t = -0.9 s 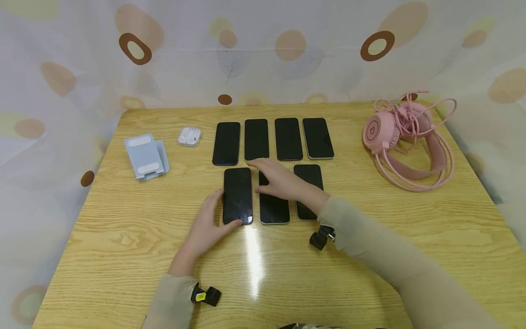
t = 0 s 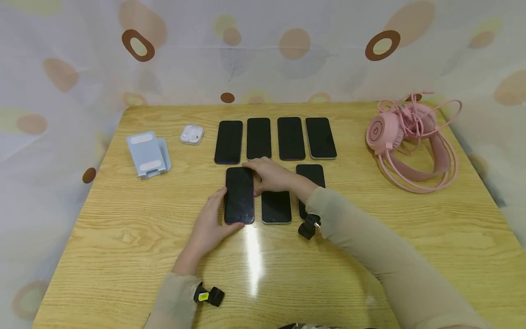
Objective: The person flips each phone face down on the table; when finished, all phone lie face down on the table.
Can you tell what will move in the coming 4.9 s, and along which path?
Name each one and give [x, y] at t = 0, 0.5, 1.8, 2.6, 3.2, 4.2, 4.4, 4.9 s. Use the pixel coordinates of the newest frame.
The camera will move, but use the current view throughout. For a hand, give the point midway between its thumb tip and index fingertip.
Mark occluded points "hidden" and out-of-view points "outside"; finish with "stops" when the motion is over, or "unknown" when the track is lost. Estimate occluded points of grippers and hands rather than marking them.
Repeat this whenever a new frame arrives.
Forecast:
pink smartphone: [239, 195] [239, 195] [233, 189] [235, 193] [233, 192] [227, 193] stops
left hand: [242, 203] [242, 204] [240, 202] [242, 204] [239, 203] [227, 204] stops
right hand: [254, 179] [252, 176] [244, 171] [239, 170] [239, 168] [240, 175] stops

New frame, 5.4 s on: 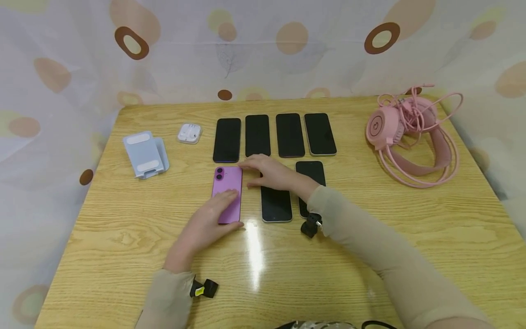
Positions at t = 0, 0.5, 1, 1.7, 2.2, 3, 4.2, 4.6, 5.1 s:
white smartphone: [276, 195] [276, 195] [276, 195] [276, 193] [276, 193] [275, 192] [271, 189] [267, 189] [264, 190]
left hand: [248, 207] [269, 207] [275, 207] [274, 206] unknown
right hand: [249, 175] [276, 172] [287, 173] [286, 175] [286, 175] [287, 173] [273, 167] [271, 165] [264, 167]

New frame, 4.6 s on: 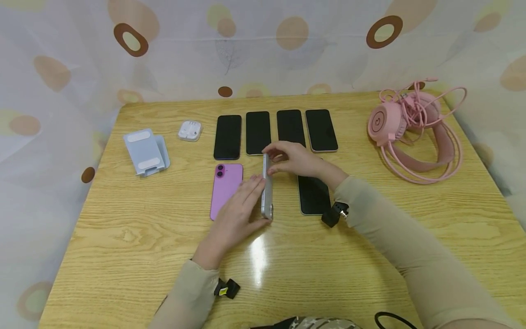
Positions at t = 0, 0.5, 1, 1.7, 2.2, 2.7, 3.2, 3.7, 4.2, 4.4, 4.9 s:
left hand: [273, 199] [268, 199] [269, 201] [269, 203] [272, 200] [298, 196] [306, 197] [310, 199] stops
right hand: [271, 163] [265, 164] [264, 168] [264, 171] [271, 169] [299, 164] [318, 159] [323, 164] [322, 167] [323, 165] [318, 161]

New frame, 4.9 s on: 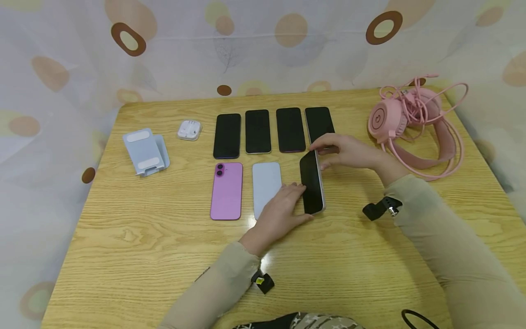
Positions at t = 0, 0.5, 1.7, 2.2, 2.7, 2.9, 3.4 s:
left hand: [313, 199] [311, 194] [309, 198] [312, 200] [312, 199] [309, 193] [249, 149]
right hand: [318, 159] [309, 158] [305, 163] [305, 166] [305, 166] [305, 167] [295, 161]

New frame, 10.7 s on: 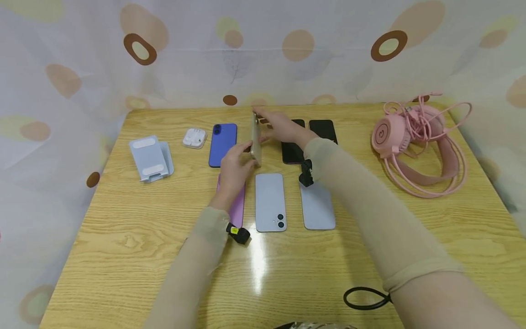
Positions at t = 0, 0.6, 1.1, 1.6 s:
right hand: [261, 126] [265, 135] [268, 138] [276, 130]

